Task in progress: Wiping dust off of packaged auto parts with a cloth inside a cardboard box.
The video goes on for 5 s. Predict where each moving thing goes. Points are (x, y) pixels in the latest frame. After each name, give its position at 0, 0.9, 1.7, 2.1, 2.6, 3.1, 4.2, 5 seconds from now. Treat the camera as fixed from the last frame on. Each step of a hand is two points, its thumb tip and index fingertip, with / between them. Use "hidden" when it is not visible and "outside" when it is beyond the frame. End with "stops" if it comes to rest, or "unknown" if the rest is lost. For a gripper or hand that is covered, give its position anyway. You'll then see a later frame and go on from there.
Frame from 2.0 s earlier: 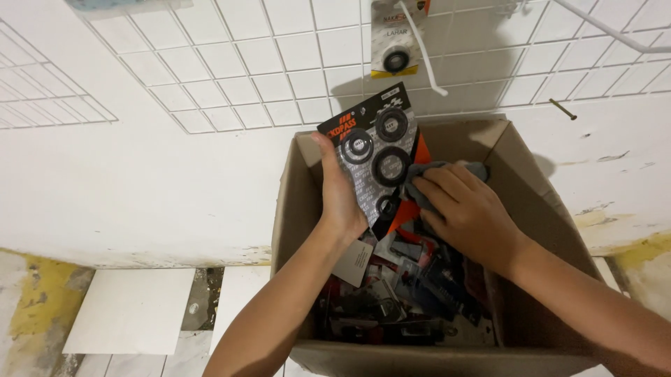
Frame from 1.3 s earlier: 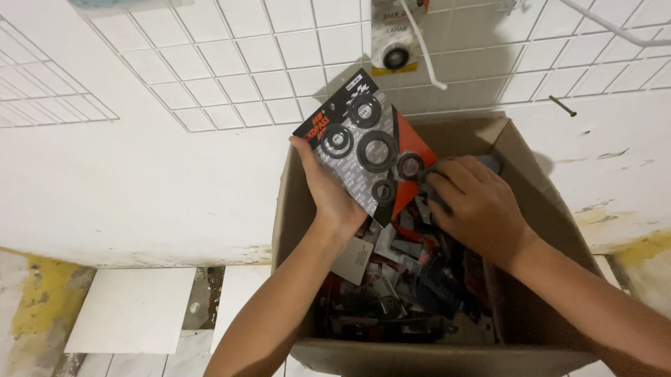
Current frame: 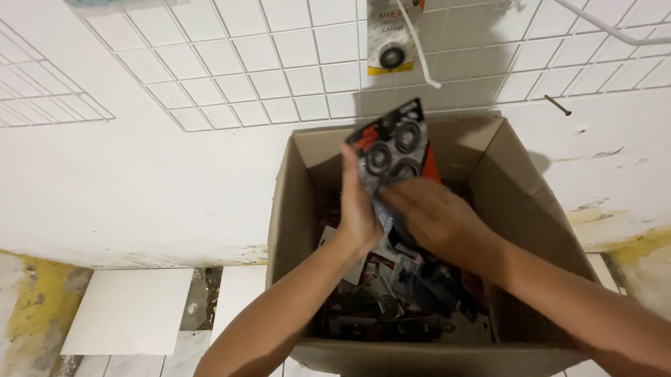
black and orange pack of ring seals: (398, 168) (403, 169) (420, 181) (429, 192) (429, 193) (418, 184) (372, 152) (399, 163)
gray cloth with yellow underside: (404, 218) (416, 215) (427, 183) (438, 173) (437, 170) (444, 153) (426, 177) (395, 218)
left hand: (332, 134)/(392, 123) (335, 146)/(388, 145) (381, 129)/(421, 144) (389, 142)/(440, 164) (404, 129)/(424, 145) (365, 129)/(420, 138) (295, 135)/(356, 117) (330, 138)/(382, 128)
right hand: (400, 203)/(386, 185) (414, 196)/(403, 180) (436, 171)/(422, 169) (441, 160)/(432, 138) (440, 164)/(422, 145) (443, 160)/(420, 144) (441, 171)/(417, 166) (393, 214)/(383, 207)

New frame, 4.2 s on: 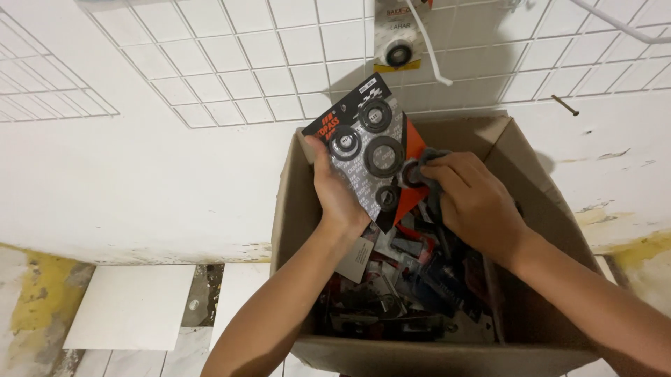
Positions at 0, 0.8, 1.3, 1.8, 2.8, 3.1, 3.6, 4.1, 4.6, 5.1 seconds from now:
black and orange pack of ring seals: (377, 153) (404, 164) (399, 164) (404, 170) (419, 182) (416, 180) (397, 167) (387, 155) (397, 170) (387, 163)
gray cloth with yellow underside: (432, 178) (400, 219) (416, 228) (423, 217) (449, 170) (442, 167) (418, 194) (426, 190) (448, 202) (419, 189)
left hand: (301, 135)/(362, 117) (336, 138)/(388, 129) (337, 131)/(396, 128) (356, 134)/(399, 133) (384, 137)/(427, 139) (386, 132)/(414, 137) (355, 125)/(375, 129) (331, 129)/(385, 118) (353, 137)/(361, 144) (397, 141)/(370, 112)
right hand: (447, 173)/(423, 167) (398, 216)/(388, 208) (407, 202)/(396, 191) (424, 203)/(411, 183) (452, 154)/(444, 141) (451, 159)/(436, 148) (419, 172)/(418, 176) (432, 188)/(430, 171) (459, 112)/(421, 134) (397, 222)/(415, 165)

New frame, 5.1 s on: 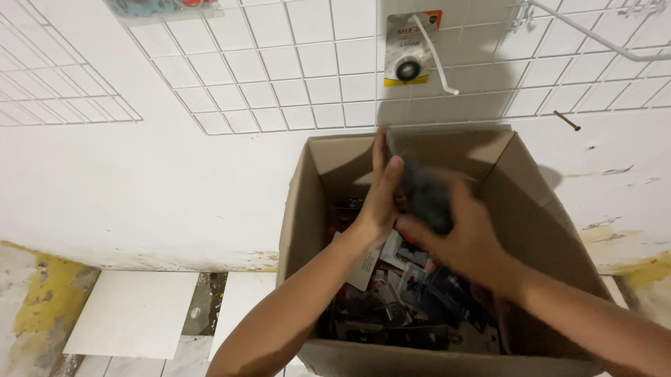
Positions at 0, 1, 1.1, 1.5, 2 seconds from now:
black and orange pack of ring seals: (396, 173) (400, 171) (399, 184) (403, 178) (404, 189)
gray cloth with yellow underside: (428, 199) (383, 225) (401, 190) (387, 214) (406, 194)
left hand: (407, 151)/(381, 124) (358, 149)/(410, 129) (355, 153)/(403, 156) (378, 132)/(433, 162) (379, 150)/(423, 160)
right hand: (405, 230)/(424, 175) (388, 274)/(353, 242) (396, 230)/(375, 191) (389, 266)/(358, 229) (405, 242)/(380, 195)

